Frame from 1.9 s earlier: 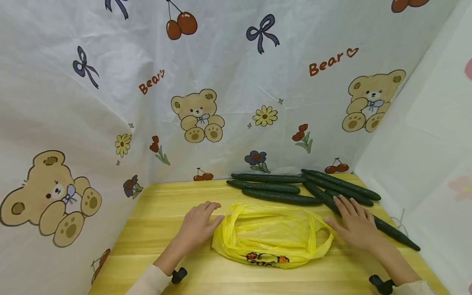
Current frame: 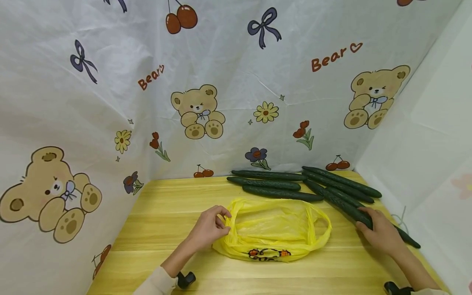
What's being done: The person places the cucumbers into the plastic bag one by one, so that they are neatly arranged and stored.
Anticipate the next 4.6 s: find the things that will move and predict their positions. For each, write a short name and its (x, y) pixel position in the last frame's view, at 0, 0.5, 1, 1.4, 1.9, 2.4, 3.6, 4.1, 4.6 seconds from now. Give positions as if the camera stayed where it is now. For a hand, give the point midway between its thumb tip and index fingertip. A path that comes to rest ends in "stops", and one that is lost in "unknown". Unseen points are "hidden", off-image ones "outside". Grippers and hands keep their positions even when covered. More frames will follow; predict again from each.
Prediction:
yellow plastic bag: (271, 230) (266, 224) stops
curved dark green cucumber: (339, 202) (340, 198) (346, 199) (359, 204) (348, 200) (328, 203) (272, 204) (266, 208) (263, 207)
left hand: (234, 225) (229, 218) (230, 216) (230, 216) (230, 213) (229, 210) (234, 207) stops
right hand: (362, 215) (366, 210) (372, 208) (381, 208) (376, 209) (357, 210) (293, 204) (288, 208) (286, 205)

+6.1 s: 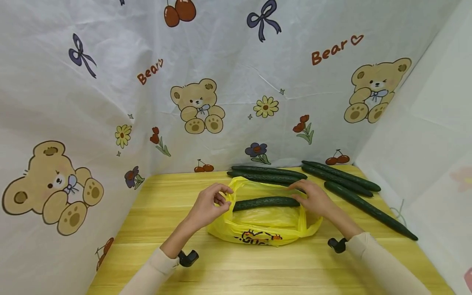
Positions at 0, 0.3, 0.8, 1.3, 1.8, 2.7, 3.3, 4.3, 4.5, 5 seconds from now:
long tapered cucumber: (367, 207) (367, 207) (367, 207) (367, 207) (367, 207) (363, 199) (355, 195) (318, 198) (308, 200) (285, 202)
right hand: (294, 194) (321, 196) (376, 210) (385, 215) (387, 213) (389, 206) (379, 202) (340, 201) (330, 202) (309, 202)

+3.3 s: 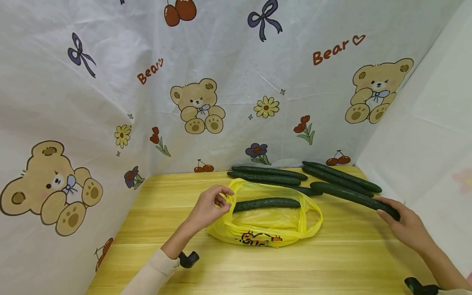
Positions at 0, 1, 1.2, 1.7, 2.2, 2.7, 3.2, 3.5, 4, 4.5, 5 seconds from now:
long tapered cucumber: (355, 197) (319, 199) (309, 201) (285, 203) (262, 206) (251, 208) (256, 215) stops
right hand: (380, 203) (341, 203) (331, 203) (309, 203) (285, 205) (268, 206) (272, 205) (276, 202) (301, 188) (309, 190) (305, 190)

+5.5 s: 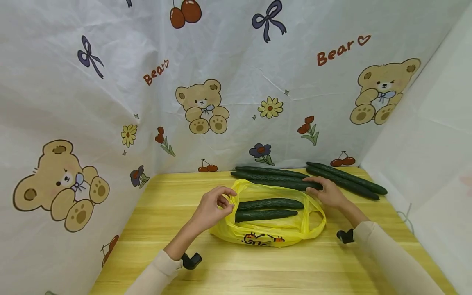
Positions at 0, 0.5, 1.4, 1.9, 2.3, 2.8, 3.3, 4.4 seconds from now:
thick dark green cucumber: (284, 184) (290, 180) (313, 183) (310, 195) (295, 203) (277, 212) (262, 215) (261, 215)
right hand: (309, 186) (318, 181) (344, 185) (343, 194) (330, 199) (309, 206) (287, 208) (284, 207)

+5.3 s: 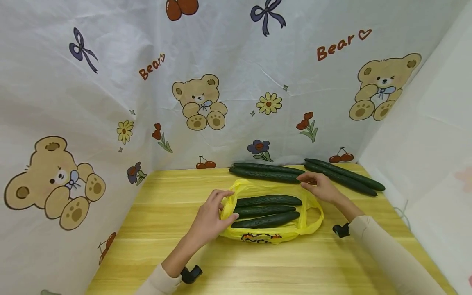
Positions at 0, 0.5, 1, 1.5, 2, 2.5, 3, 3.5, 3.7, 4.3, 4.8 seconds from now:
straight dark green cucumber: (265, 175) (267, 174) (265, 179) (265, 175) (281, 176) (302, 175) (322, 188) (324, 202) (319, 208) (281, 221) (263, 222)
left hand: (239, 205) (239, 215) (237, 220) (236, 217) (239, 219) (241, 221) stops
right hand: (302, 182) (298, 177) (290, 182) (289, 175) (308, 176) (334, 177) (359, 188) (361, 199) (355, 204) (313, 214) (291, 214)

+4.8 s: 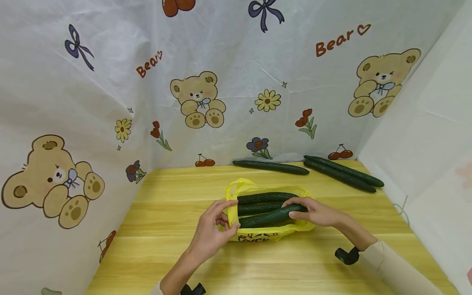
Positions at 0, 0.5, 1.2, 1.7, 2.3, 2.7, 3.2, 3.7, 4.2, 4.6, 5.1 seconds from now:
straight dark green cucumber: (262, 220) (261, 219) (275, 223) stops
short dark green cucumber: (340, 175) (340, 175) (340, 175) (340, 175) (341, 175) (338, 173) (333, 177) (338, 175) (346, 175) (339, 183) (322, 192)
right hand: (290, 211) (289, 219) (308, 207) (322, 199) (353, 182) (360, 181) (351, 184) (356, 181) (367, 183) (359, 190) (343, 195)

